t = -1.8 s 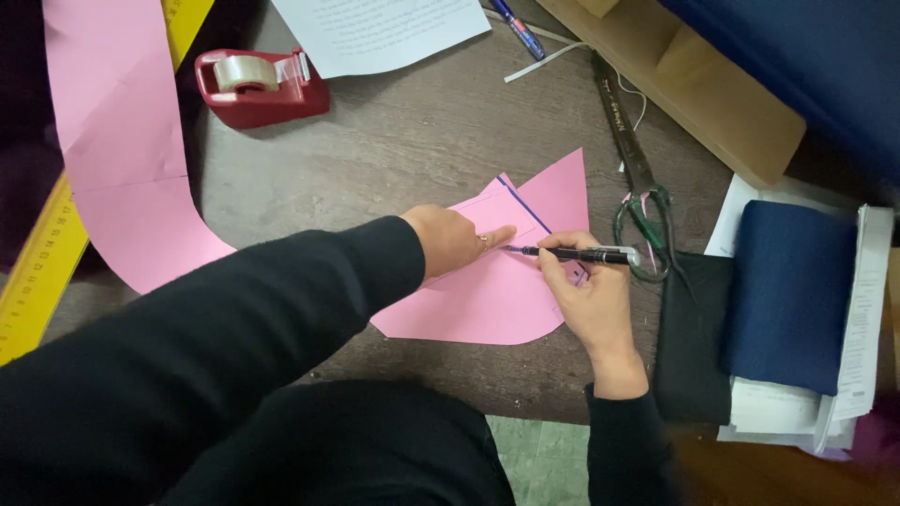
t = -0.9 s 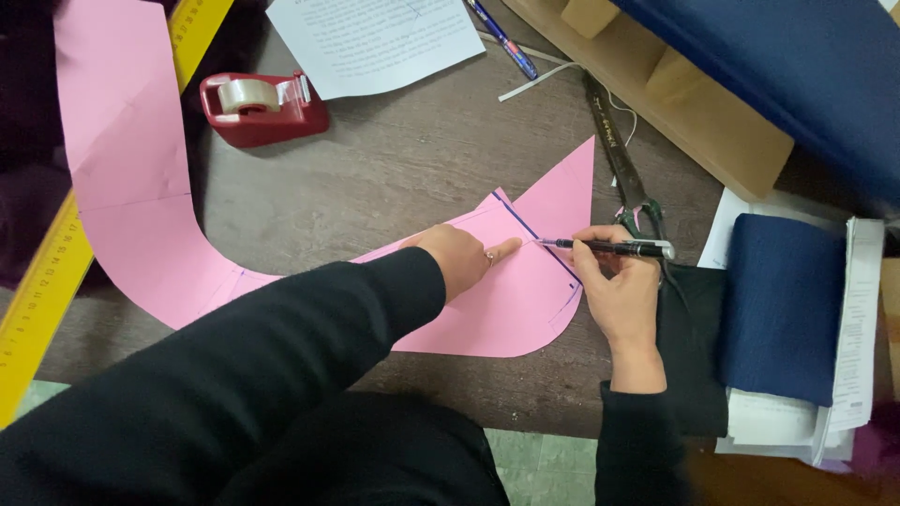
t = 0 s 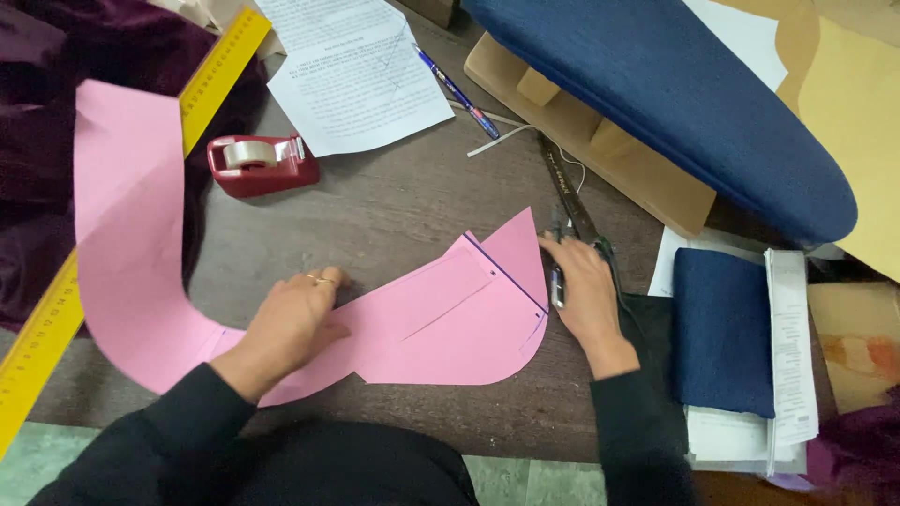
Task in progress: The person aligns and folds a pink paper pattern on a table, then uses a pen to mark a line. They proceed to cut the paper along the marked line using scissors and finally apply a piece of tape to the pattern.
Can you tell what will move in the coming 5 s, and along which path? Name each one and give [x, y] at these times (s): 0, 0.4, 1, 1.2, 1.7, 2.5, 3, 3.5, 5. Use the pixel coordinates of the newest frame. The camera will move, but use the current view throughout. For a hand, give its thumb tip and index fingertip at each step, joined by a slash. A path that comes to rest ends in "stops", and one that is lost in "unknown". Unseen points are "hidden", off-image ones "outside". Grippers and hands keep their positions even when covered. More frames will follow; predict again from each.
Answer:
black pen: [557, 267] [535, 229] stops
green-handled scissors: [575, 211] [575, 211] [593, 240] [600, 237] [676, 351] [775, 325] [681, 297] [470, 189] [638, 425]
long curved pink paper strip: [162, 344] [228, 316] [220, 305] [220, 305] [220, 305] [220, 305] [292, 339] [167, 311] [189, 313]
rounded pink paper pattern piece: [475, 323] [475, 323] [473, 322] [472, 332] [638, 279] [551, 351] [551, 351] [551, 351] [451, 250]
left hand: [344, 329]/[344, 289] [290, 220]/[285, 212] [475, 274]/[495, 215] [500, 265]/[503, 255] [584, 213]/[579, 208] [180, 216]/[73, 231] [90, 251]/[87, 232] [71, 370]/[77, 351] [409, 238]/[375, 200]
right hand: [549, 287]/[539, 241] [561, 252]/[526, 213] [593, 282]/[602, 238] [596, 282]/[605, 230] [639, 296]/[658, 256] [703, 345]/[701, 294] [623, 308]/[629, 290] [491, 201]/[483, 165] [586, 381]/[612, 390]

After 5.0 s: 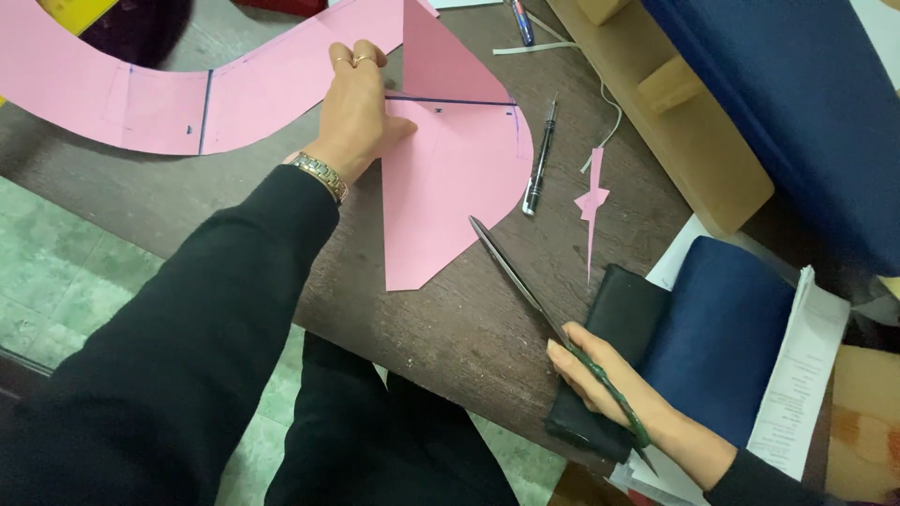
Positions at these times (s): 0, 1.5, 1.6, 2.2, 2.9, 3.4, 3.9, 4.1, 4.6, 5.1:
green-handled scissors: [560, 333] [599, 346] [596, 348] [559, 345] [556, 340] stops
rounded pink paper pattern piece: [450, 162] [409, 161] [408, 161] [413, 159] stops
left hand: [409, 131]/[383, 70] [338, 205]/[333, 190] [371, 220]/[362, 188] [413, 235]/[372, 177] stops
right hand: [544, 344]/[570, 365] [631, 368]/[592, 369] [624, 373]/[594, 388] [557, 356]/[542, 367] [556, 357]/[544, 364] [555, 357]/[549, 367] [555, 357]/[552, 370] [556, 361]/[553, 366] [552, 357]/[557, 368] [552, 357]/[562, 370]

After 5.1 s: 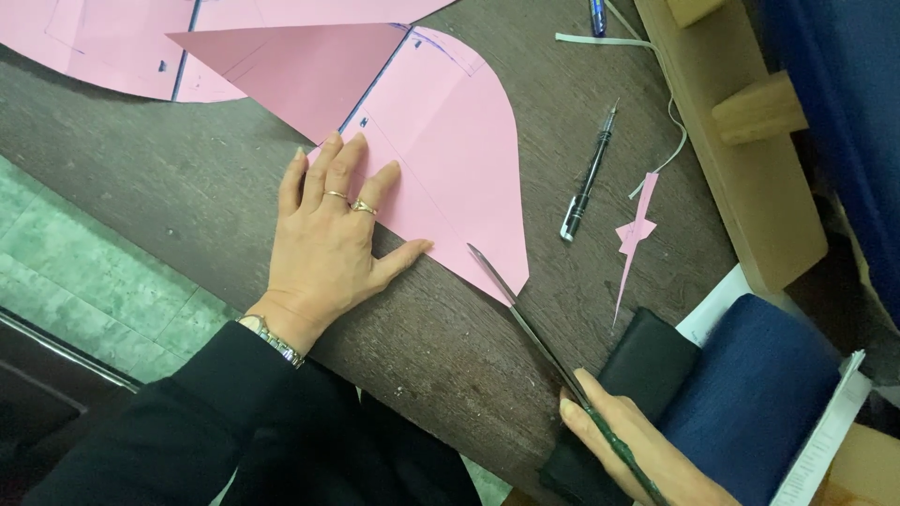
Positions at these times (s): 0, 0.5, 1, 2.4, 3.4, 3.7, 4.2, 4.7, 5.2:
green-handled scissors: [567, 378] [566, 377] [567, 376] [545, 352] [535, 329] [535, 328] [511, 302] [511, 302] [495, 280]
left hand: [431, 242]/[392, 166] [431, 243]/[391, 165] [431, 243]/[391, 165] [418, 227]/[392, 166] [403, 211]/[392, 170] [380, 202]/[371, 155] [379, 205]/[368, 153] [378, 205]/[365, 155] [381, 207]/[361, 156]
right hand: [559, 404]/[566, 418] [559, 403]/[568, 419] [557, 401]/[566, 416] [537, 370]/[516, 376] [524, 349]/[503, 345] [525, 353]/[494, 342] [498, 316]/[479, 278] [497, 318]/[479, 312] [481, 293]/[484, 310]

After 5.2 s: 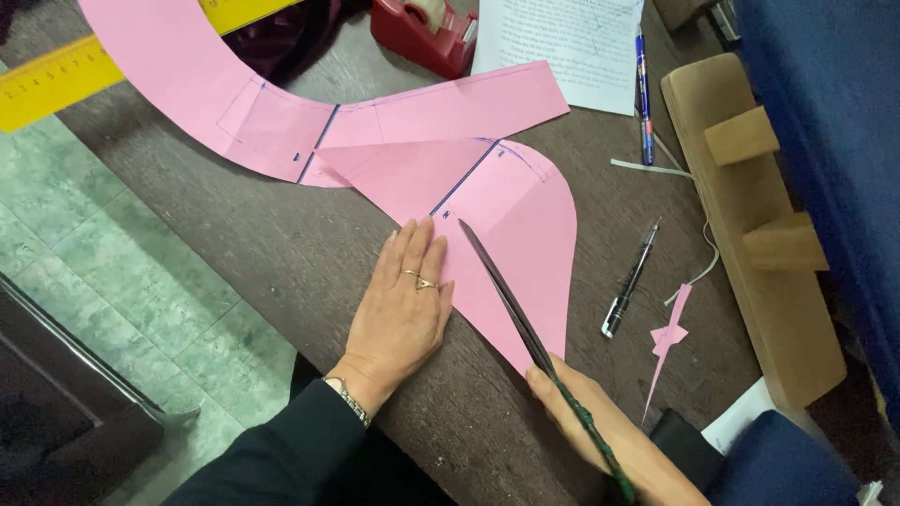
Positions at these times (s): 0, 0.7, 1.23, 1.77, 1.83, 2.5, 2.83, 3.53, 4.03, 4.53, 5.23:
green-handled scissors: [541, 358] [543, 356] [532, 339] [536, 346] [537, 348] [540, 393] [504, 348] [487, 317] [499, 303] [506, 301] outside
rounded pink paper pattern piece: [513, 246] [512, 246] [514, 243] [511, 250] [511, 253] [574, 265] [583, 247] [578, 231] [584, 228] stops
pointed pink paper offcut with blue stripe: hidden hidden hidden hidden hidden [419, 234] [419, 242] [421, 243] [426, 246] [411, 244] [783, 435]
left hand: [453, 282]/[443, 237] [455, 281]/[445, 236] [456, 284]/[447, 236] [483, 355]/[449, 239] [461, 323]/[450, 239] [442, 245]/[450, 248] [445, 247]/[454, 243] [442, 241]/[458, 246] [444, 241]/[458, 248] [429, 236]/[440, 257] [759, 415]/[773, 364]
right hand: [530, 370]/[527, 384] [530, 368]/[514, 362] [516, 349]/[503, 354] [516, 346]/[541, 380] [524, 347]/[551, 391] [534, 400]/[510, 431] [493, 344]/[467, 381] [475, 309]/[493, 338] [489, 287]/[489, 298] [490, 286]/[471, 310] outside

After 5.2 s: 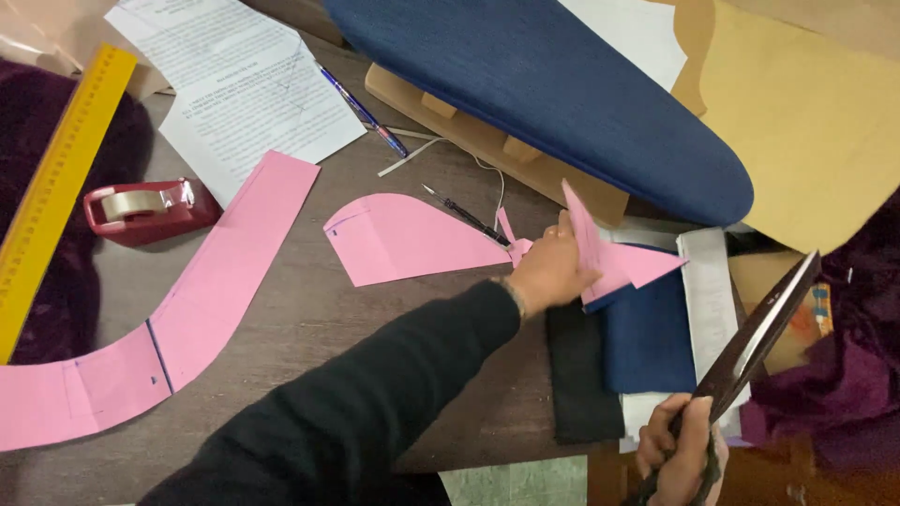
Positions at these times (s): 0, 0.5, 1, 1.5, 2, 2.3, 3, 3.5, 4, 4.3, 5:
green-handled scissors: [720, 382] [511, 335] [490, 279] [496, 272] stops
long curved pink paper strip: [105, 387] [105, 387] [105, 387] [105, 387] [46, 410] [96, 415] [92, 410] [89, 412] [87, 418] [87, 417] [96, 413]
rounded pink paper pattern piece: [401, 239] [405, 257] [397, 285] [399, 278] [382, 299] [373, 302] [361, 324] stops
pointed pink paper offcut with blue stripe: [612, 263] [563, 257] stops
left hand: [585, 269]/[575, 227] [392, 299]/[396, 280] [379, 324]/[396, 300] [358, 367]/[382, 329] [248, 305]/[220, 262] [286, 338]/[279, 296] [264, 355]/[281, 323] [265, 357]/[283, 324] [265, 357]/[282, 325] [285, 372]/[289, 333] [286, 369]/[293, 335]
right hand: [702, 399]/[661, 411] [485, 331]/[495, 321] [487, 313]/[503, 275] [494, 305]/[516, 273] [428, 324]/[432, 286] [365, 360]/[360, 306] [347, 320]/[342, 278] stops

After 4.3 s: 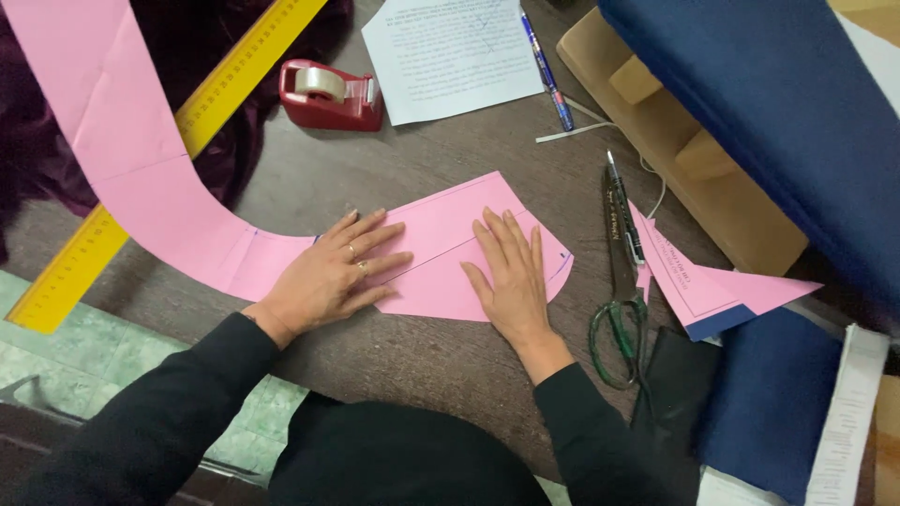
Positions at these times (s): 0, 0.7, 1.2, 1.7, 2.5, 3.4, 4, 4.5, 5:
long curved pink paper strip: [229, 259] [237, 258] [236, 258] [222, 257] [232, 260] [179, 282] [261, 275] [267, 250] [279, 242]
rounded pink paper pattern piece: [471, 277] [474, 273] [473, 273] [466, 278] [479, 281] [481, 286] [571, 124] [485, 227] [494, 225]
left hand: [394, 292]/[412, 257] [395, 290]/[414, 261] [394, 288]/[413, 262] [359, 271]/[367, 260] [383, 290]/[377, 281] [358, 250]/[349, 236] [402, 270]/[425, 252] [388, 301]/[405, 246] [399, 279]/[376, 231]
right hand: [464, 264]/[474, 223] [464, 262]/[475, 222] [465, 262]/[476, 222] [464, 262]/[475, 223] [487, 243]/[501, 211] [517, 259]/[540, 217] [580, 224]/[583, 223] [536, 288]/[521, 279] [511, 298]/[528, 279]

